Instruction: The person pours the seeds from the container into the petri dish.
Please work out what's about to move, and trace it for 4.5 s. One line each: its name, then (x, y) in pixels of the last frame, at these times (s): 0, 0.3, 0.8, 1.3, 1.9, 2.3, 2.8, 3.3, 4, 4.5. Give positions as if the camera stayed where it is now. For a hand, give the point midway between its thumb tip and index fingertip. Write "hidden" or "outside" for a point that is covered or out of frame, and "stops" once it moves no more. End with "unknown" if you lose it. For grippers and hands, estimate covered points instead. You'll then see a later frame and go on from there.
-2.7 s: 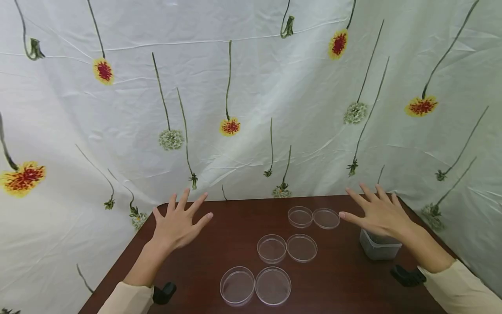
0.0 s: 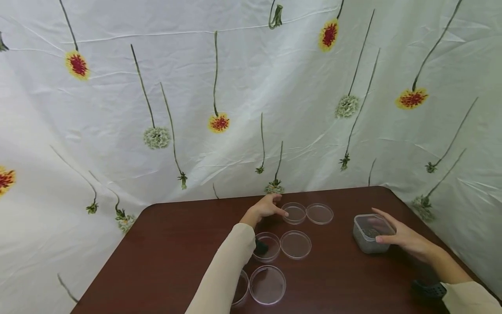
square clear plastic seed container: (373, 233) (373, 233) (373, 233) (373, 232) (367, 217) (359, 200) (348, 184) (336, 180) (322, 179) (313, 184)
right hand: (363, 222) (364, 225) (362, 228) (363, 228) (357, 213) (348, 195) (336, 179) (324, 173) (312, 174) (304, 181)

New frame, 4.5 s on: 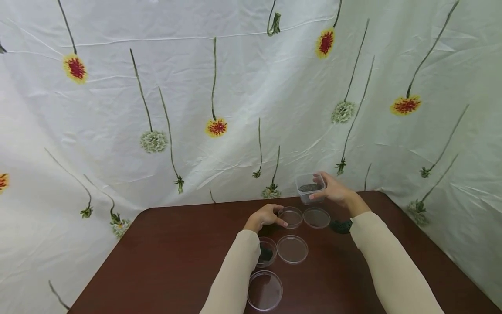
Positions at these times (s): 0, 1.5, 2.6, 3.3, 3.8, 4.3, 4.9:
square clear plastic seed container: (311, 188) (304, 190) (298, 193) (296, 195) stops
right hand: (301, 185) (296, 188) (290, 192) stops

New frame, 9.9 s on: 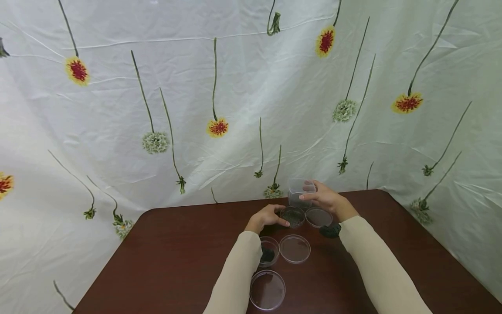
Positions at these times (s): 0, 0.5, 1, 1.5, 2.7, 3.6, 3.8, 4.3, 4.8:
square clear plastic seed container: (302, 194) (305, 194) (312, 192) (318, 194) (341, 205) (361, 219) (363, 224) (364, 232) (367, 240)
right hand: (293, 189) (295, 189) (302, 187) (308, 190) (331, 201) (351, 215) (353, 220) (354, 228) (358, 234)

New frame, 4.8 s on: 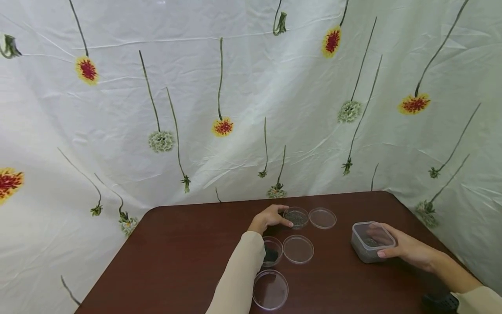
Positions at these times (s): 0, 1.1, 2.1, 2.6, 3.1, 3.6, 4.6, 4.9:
right hand: (362, 236) (363, 229) (331, 204) (317, 203) (312, 205) (307, 205) (313, 218) (312, 217)

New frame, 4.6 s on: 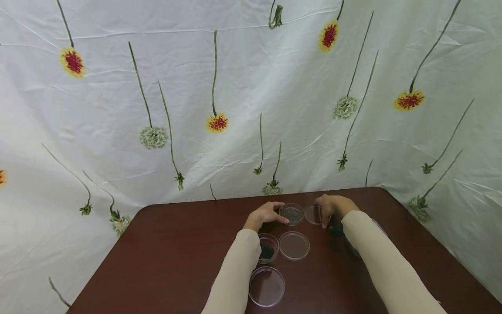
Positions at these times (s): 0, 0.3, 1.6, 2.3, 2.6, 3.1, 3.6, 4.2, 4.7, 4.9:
clear petri dish lid: (316, 214) (316, 213) (304, 204) (300, 203) (296, 205) (292, 209) (290, 210) stops
right hand: (308, 214) (308, 213) (292, 204) (287, 205) (283, 207) (280, 208) stops

